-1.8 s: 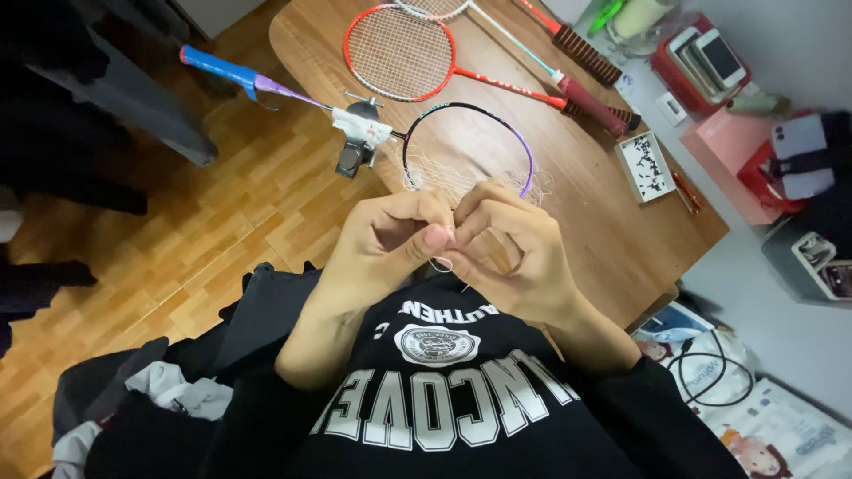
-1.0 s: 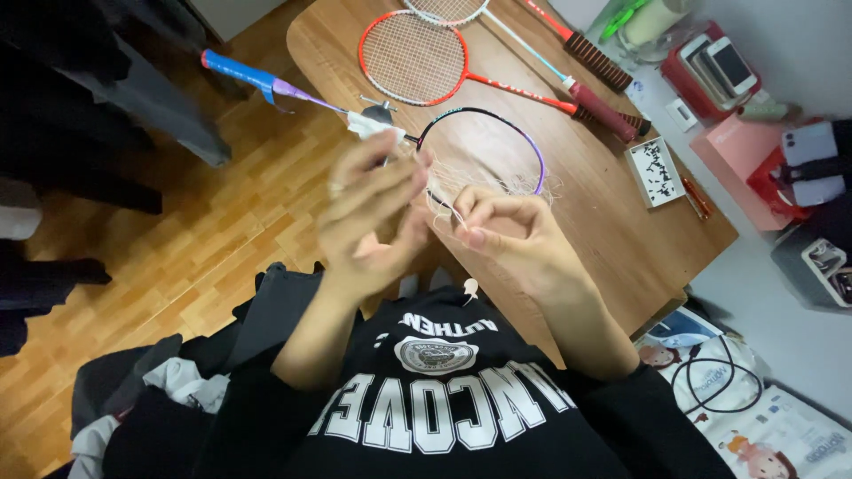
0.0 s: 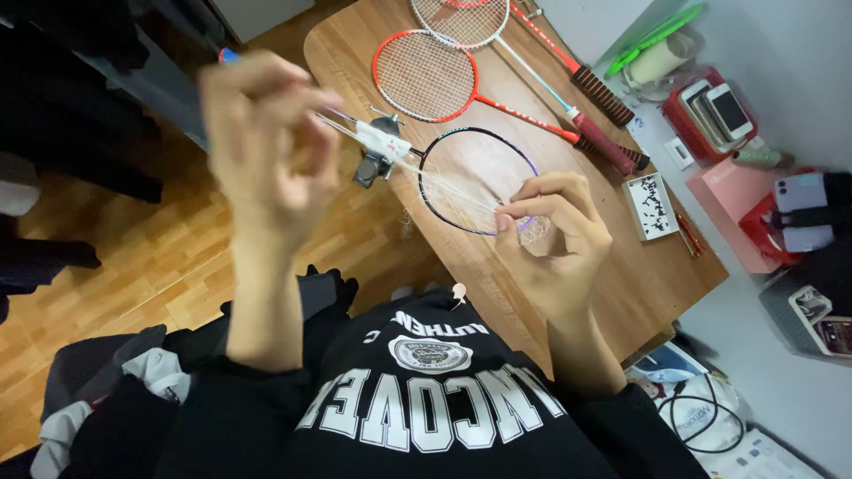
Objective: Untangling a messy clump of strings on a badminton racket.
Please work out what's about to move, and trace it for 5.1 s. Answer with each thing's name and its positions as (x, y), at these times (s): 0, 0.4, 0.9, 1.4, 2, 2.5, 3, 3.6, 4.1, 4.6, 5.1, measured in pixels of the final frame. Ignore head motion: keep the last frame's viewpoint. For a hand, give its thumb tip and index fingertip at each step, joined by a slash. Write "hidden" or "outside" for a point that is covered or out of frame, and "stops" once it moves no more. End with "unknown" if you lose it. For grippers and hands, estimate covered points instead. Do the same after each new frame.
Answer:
tangled white racket string: (446, 189) (442, 192) (442, 226) (453, 218) (437, 217) (357, 207) (438, 226) (474, 207) (459, 187) (428, 172) (467, 208)
left hand: (314, 106)/(332, 91) (351, 135)/(346, 126) (386, 184)/(416, 123) (454, 246)/(465, 207) (355, 209)/(351, 208) (103, 141)/(31, 122) (303, 168)/(317, 145) (464, 195)/(480, 194) (439, 173)/(427, 172) (228, 93)/(232, 107) (376, 237)/(380, 223)
right hand: (496, 223)/(502, 213) (525, 205)/(531, 205) (455, 240)/(449, 193) (466, 228)/(469, 221) (491, 228)/(495, 226) (467, 239)/(470, 238) (445, 216)/(447, 215) (478, 201)/(475, 206) (505, 182)/(503, 193) (505, 189)/(504, 200) (474, 210)/(478, 212)

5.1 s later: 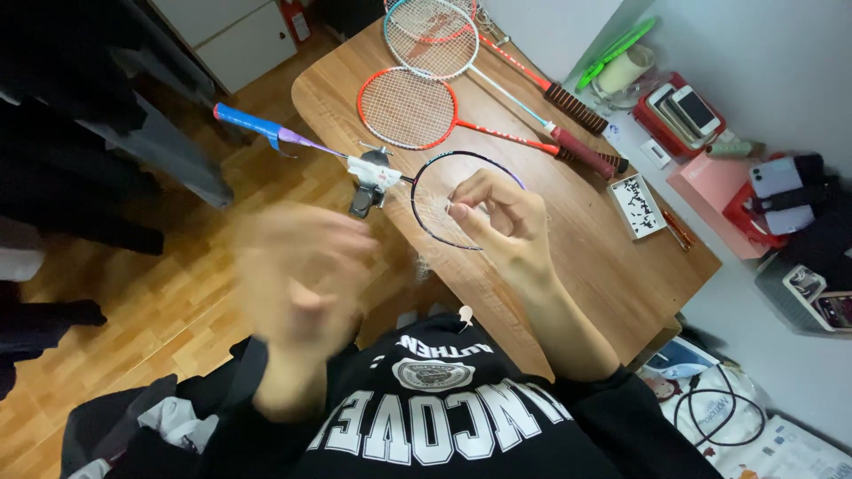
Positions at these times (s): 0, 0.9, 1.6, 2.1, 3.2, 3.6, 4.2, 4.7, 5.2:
tangled white racket string: (446, 216) (455, 228) (457, 263) (461, 282) (441, 282) (461, 263) (465, 265) (468, 275) (480, 316)
left hand: (360, 246)/(361, 231) (455, 224)/(454, 221) (445, 270)/(449, 268) (454, 285)/(455, 285) (420, 259)/(433, 261) (455, 263)/(449, 252) (472, 288)/(477, 268) (475, 299)/(478, 285) (502, 345)/(499, 318)
right hand: (453, 217)/(456, 218) (454, 223)/(454, 225) (453, 272)/(461, 269) (453, 293)/(468, 292) (456, 296)/(462, 286) (483, 273)/(483, 256) (510, 272)/(517, 252) (518, 293)/(534, 270) (546, 312)/(566, 284)

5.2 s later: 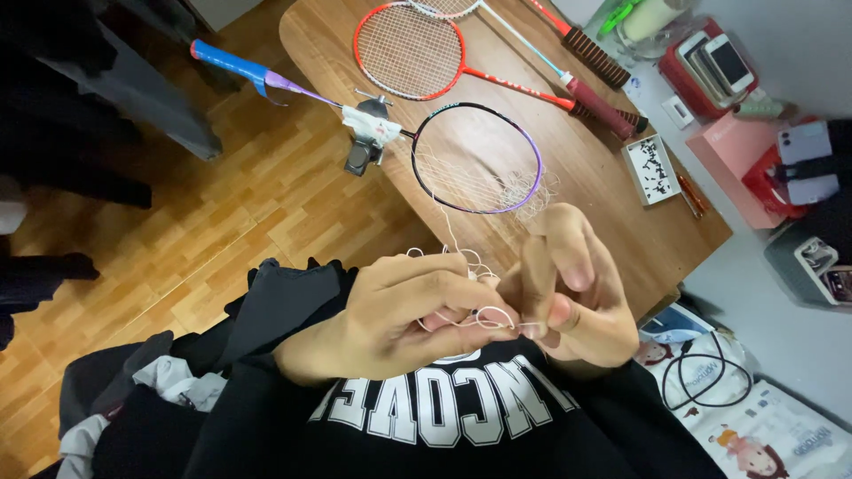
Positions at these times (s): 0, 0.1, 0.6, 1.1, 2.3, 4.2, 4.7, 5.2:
tangled white racket string: (479, 306) (478, 310) (476, 319) (502, 263) (490, 233) (446, 251) (418, 268) (490, 278)
left hand: (502, 337)/(500, 309) (498, 341)/(495, 314) (480, 355)/(478, 328) (405, 284)/(409, 279) (5, 298)/(44, 213) unknown
right hand: (552, 305)/(576, 273) (551, 310)/(570, 277) (536, 318)/(558, 286) (610, 264)/(660, 245) (660, 207)/(692, 200) (569, 236)/(569, 248) (546, 249)/(538, 249) (513, 248)/(519, 246)

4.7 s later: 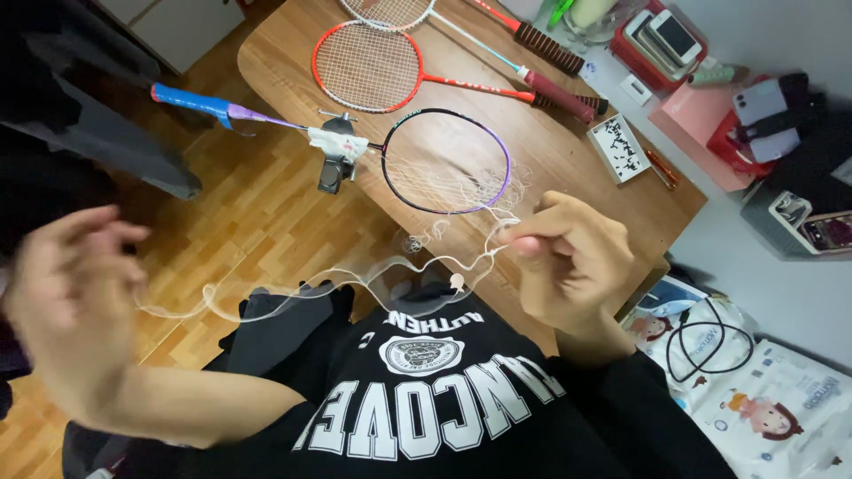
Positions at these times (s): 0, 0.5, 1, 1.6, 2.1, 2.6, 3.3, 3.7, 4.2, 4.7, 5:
tangled white racket string: (393, 270) (461, 272) (465, 255) (452, 263) (453, 272) (454, 265) (473, 248) (476, 237) (465, 230) (446, 218) (422, 239)
left hand: (106, 233)/(102, 215) (484, 341)/(452, 243) (453, 277)/(451, 255) (430, 270)/(440, 275) (429, 268)/(438, 277) (430, 268)/(437, 273) (477, 269)/(464, 251) (471, 266)/(459, 252) (460, 252)/(444, 243) (447, 256)/(431, 239) (427, 266)/(416, 247)
right hand: (510, 237)/(505, 238) (480, 239)/(486, 238) (451, 273)/(466, 246) (464, 281)/(469, 276) (473, 274)/(472, 274) (473, 274)/(478, 269) (496, 261)/(489, 259) (481, 267)/(482, 261) (461, 262)/(472, 244) (445, 244)/(453, 240) (424, 250)/(436, 242)

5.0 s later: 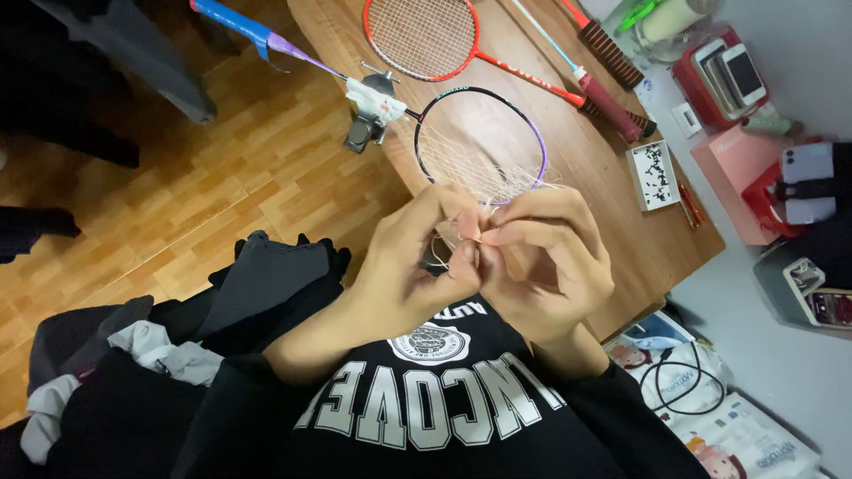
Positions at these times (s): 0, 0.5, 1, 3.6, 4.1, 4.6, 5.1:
tangled white racket string: (477, 229) (484, 232) (431, 211) (420, 204) (402, 213) (406, 209) (404, 191)
left hand: (477, 258)/(473, 238) (482, 250)/(490, 210) (423, 203)/(420, 185) unknown
right hand: (474, 241)/(492, 235) (539, 221)/(528, 225) (475, 227)/(481, 201) (569, 159)/(555, 181) (575, 166)/(557, 179) (568, 171)/(547, 173) (573, 159)/(555, 157)

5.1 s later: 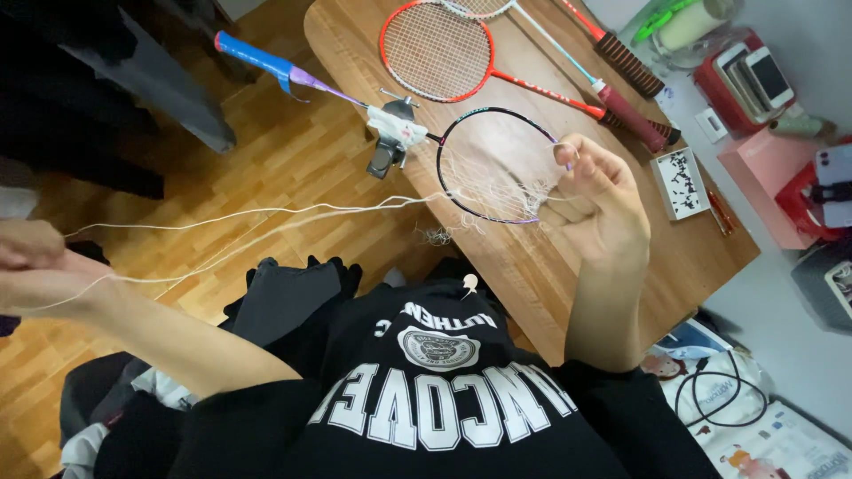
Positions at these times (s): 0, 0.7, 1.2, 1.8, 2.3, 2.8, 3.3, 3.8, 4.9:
tangled white racket string: (419, 201) (359, 161) (362, 171) (360, 167) (360, 168) (356, 167) (525, 205) (508, 202) (484, 186)
left hand: outside/(13, 269) (21, 223)/(51, 234) (16, 224)/(29, 221) outside/(22, 222) outside/(21, 239) (19, 206)/(63, 207) (391, 200)/(401, 172) (513, 204)/(523, 192) (423, 152)/(433, 103)
right hand: (588, 163)/(568, 162) (583, 118)/(564, 114) (578, 135)/(569, 135) (638, 120)/(550, 171) (637, 123)/(530, 135) (595, 114)/(565, 137) (595, 103)/(567, 128) (598, 106)/(567, 134) (642, 127)/(600, 181)

